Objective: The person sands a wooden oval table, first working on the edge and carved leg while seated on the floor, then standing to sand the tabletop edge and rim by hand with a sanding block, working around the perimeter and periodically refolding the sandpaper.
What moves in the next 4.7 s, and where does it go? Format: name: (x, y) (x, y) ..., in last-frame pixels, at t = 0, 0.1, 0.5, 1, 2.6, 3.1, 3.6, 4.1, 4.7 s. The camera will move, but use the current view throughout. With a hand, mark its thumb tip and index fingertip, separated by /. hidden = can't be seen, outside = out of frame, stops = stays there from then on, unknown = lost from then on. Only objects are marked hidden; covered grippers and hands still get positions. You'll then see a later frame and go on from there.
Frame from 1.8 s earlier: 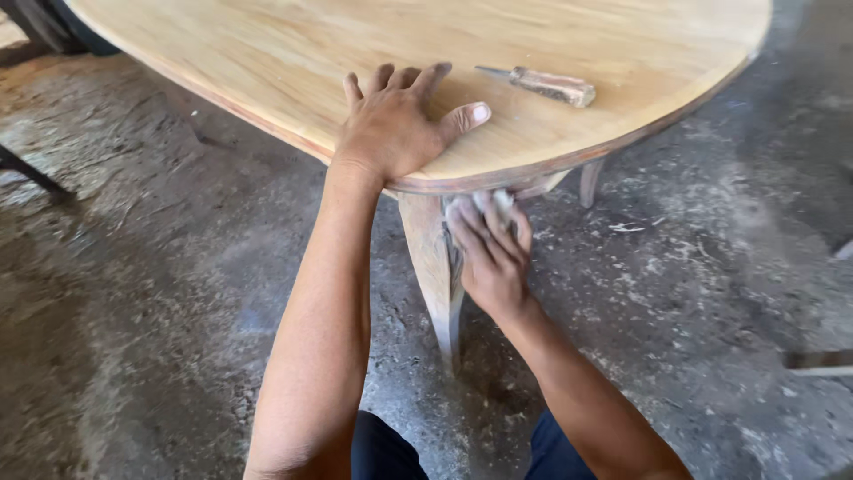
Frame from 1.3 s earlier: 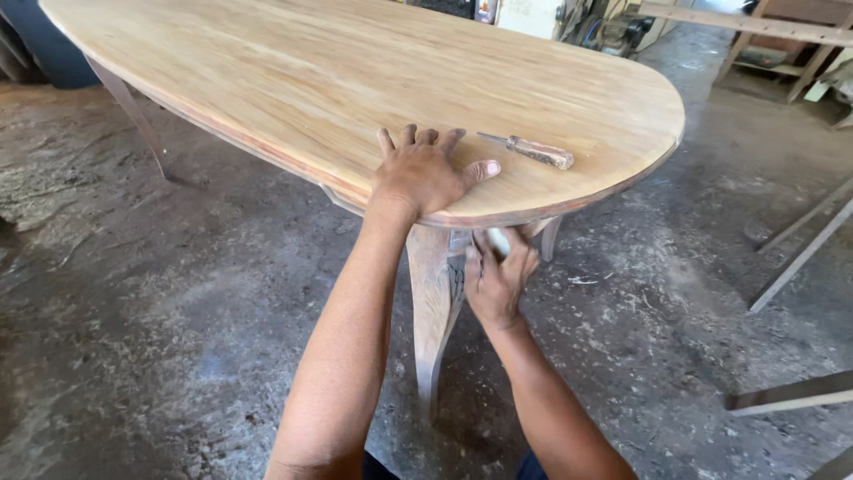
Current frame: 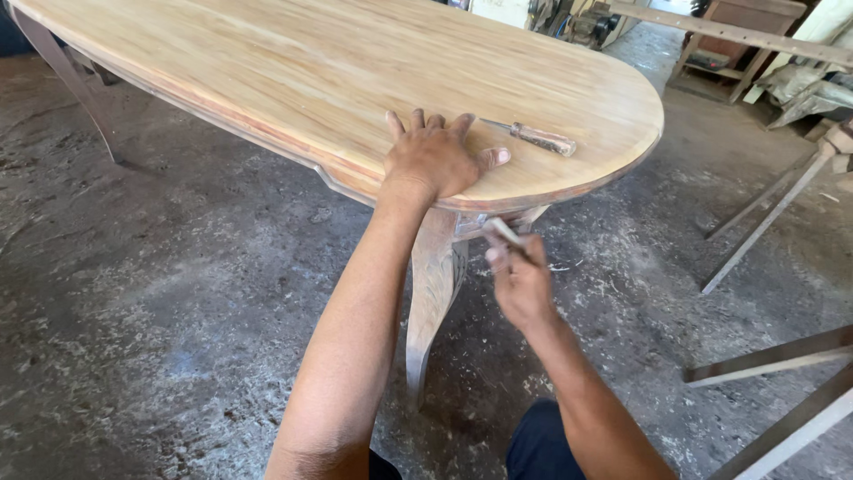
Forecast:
folded piece of reddish sandpaper: (507, 235) (518, 223) (499, 219) (495, 221) (485, 231) (549, 340) (536, 320) (511, 293) (477, 236)
left hand: (513, 152)/(469, 115) (513, 152)/(469, 115) (503, 148)/(460, 109) stops
right hand: (485, 247)/(484, 229) (492, 243)/(493, 223) (471, 236)/(482, 213) (470, 233)/(479, 214) (466, 245)/(468, 224) (517, 355)/(535, 328) (516, 336)/(528, 315) (504, 307)/(508, 282) (461, 255)/(462, 232)

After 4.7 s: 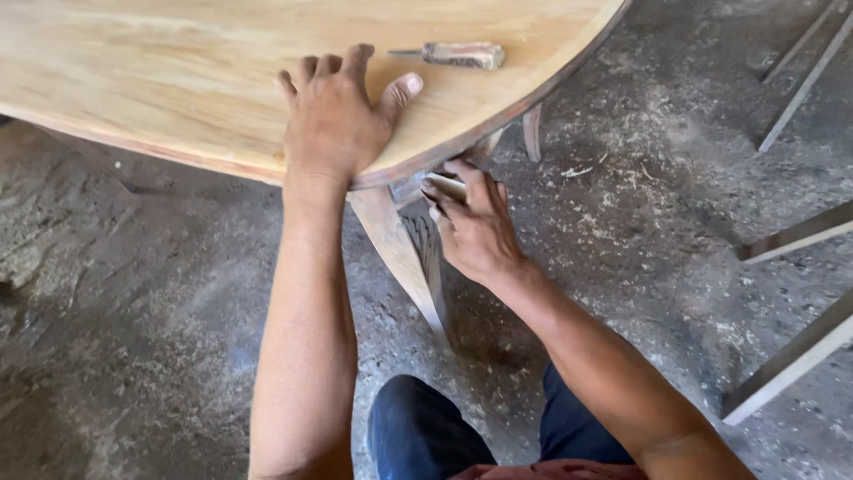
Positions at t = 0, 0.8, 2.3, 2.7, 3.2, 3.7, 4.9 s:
folded piece of reddish sandpaper: (446, 185) (460, 180) (456, 178) (454, 205) outside outside outside
left hand: (417, 81)/(362, 46) (426, 83)/(372, 64) (422, 82)/(382, 58) (424, 82)/(384, 57) (419, 85)/(376, 54) (423, 86)/(379, 53) (426, 91)/(379, 60)
right hand: (435, 212)/(428, 187) (449, 201)/(443, 170) (461, 203)/(447, 177) (455, 219)/(436, 193) (475, 12)/outside (467, 24)/(471, 11) (466, 23)/(471, 11)

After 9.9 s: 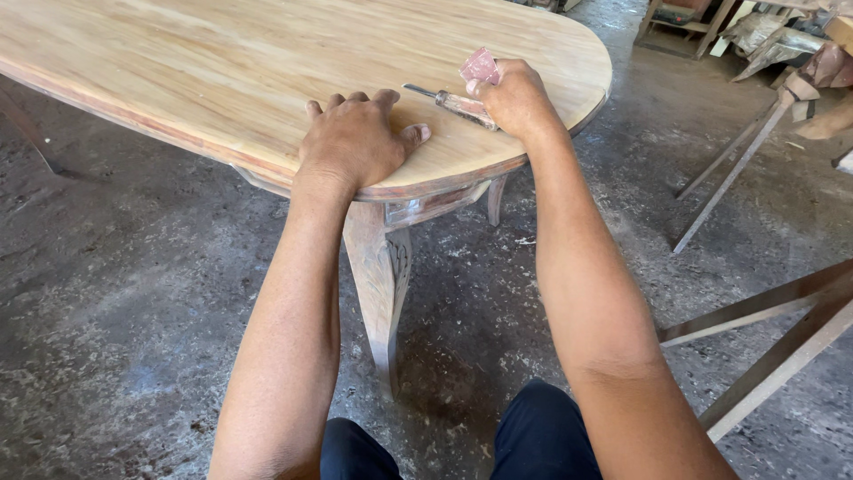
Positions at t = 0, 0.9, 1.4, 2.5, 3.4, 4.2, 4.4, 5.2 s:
folded piece of reddish sandpaper: (480, 67) (481, 68) (577, 189) (495, 206) (501, 200) hidden hidden hidden
left hand: (430, 132)/(389, 95) (427, 130)/(391, 96) (427, 130)/(390, 101) (417, 139)/(377, 107) (421, 139)/(377, 104) (407, 145)/(386, 124) (398, 145)/(373, 120) (396, 140)/(361, 110)
right hand: (471, 86)/(475, 78) (472, 87)/(474, 80) (570, 188)/(580, 176) (497, 192)/(498, 194) (494, 193)/(495, 198) (554, 186)/(575, 171) unknown

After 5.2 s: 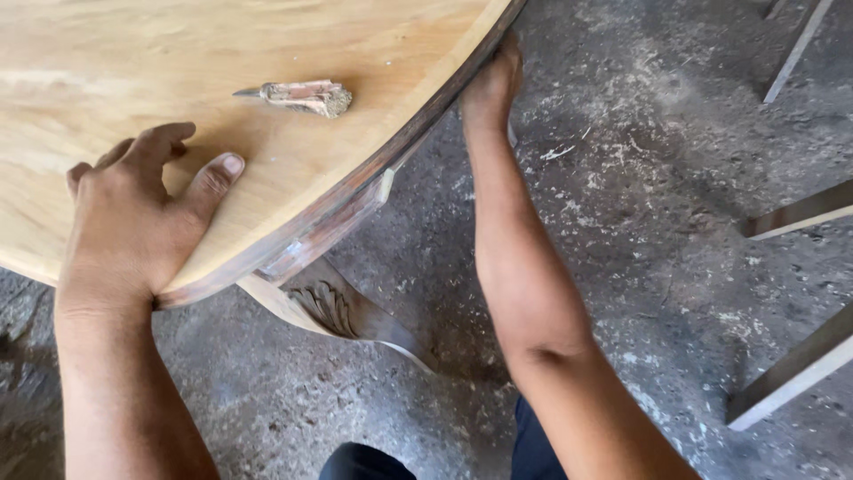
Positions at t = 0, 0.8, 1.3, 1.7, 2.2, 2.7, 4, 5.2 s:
folded piece of reddish sandpaper: hidden hidden hidden hidden (485, 69) (435, 143) hidden (447, 149)
right hand: (469, 43)/(470, 20) (466, 78)/(479, 38) (455, 121)/(450, 108) unknown

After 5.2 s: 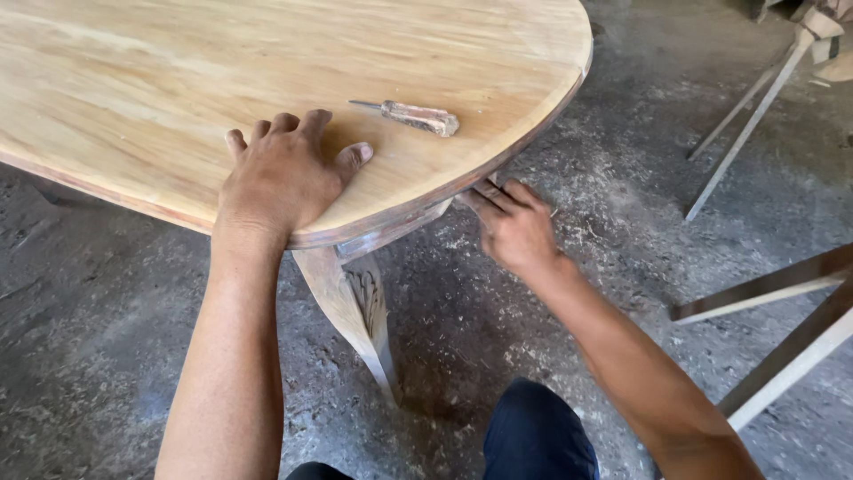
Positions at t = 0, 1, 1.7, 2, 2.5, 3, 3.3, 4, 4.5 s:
folded piece of reddish sandpaper: (485, 191) (523, 225) (514, 159) hidden hidden hidden hidden (490, 281) (465, 356)
left hand: (364, 143)/(323, 117) (360, 142)/(313, 117) (354, 149)/(308, 117) (360, 152)/(307, 115) (357, 153)/(305, 115) (349, 153)/(301, 120) (346, 156)/(299, 122) (293, 145)/(268, 130) (465, 373)/(445, 320)
right hand: (507, 196)/(483, 179) (513, 233)/(508, 218) (514, 137)/(515, 136) (566, 115)/(544, 113) (552, 109)/(537, 111) (533, 120)/(521, 108) (537, 113)/(523, 95) (493, 277)/(498, 273) (472, 333)/(457, 334)

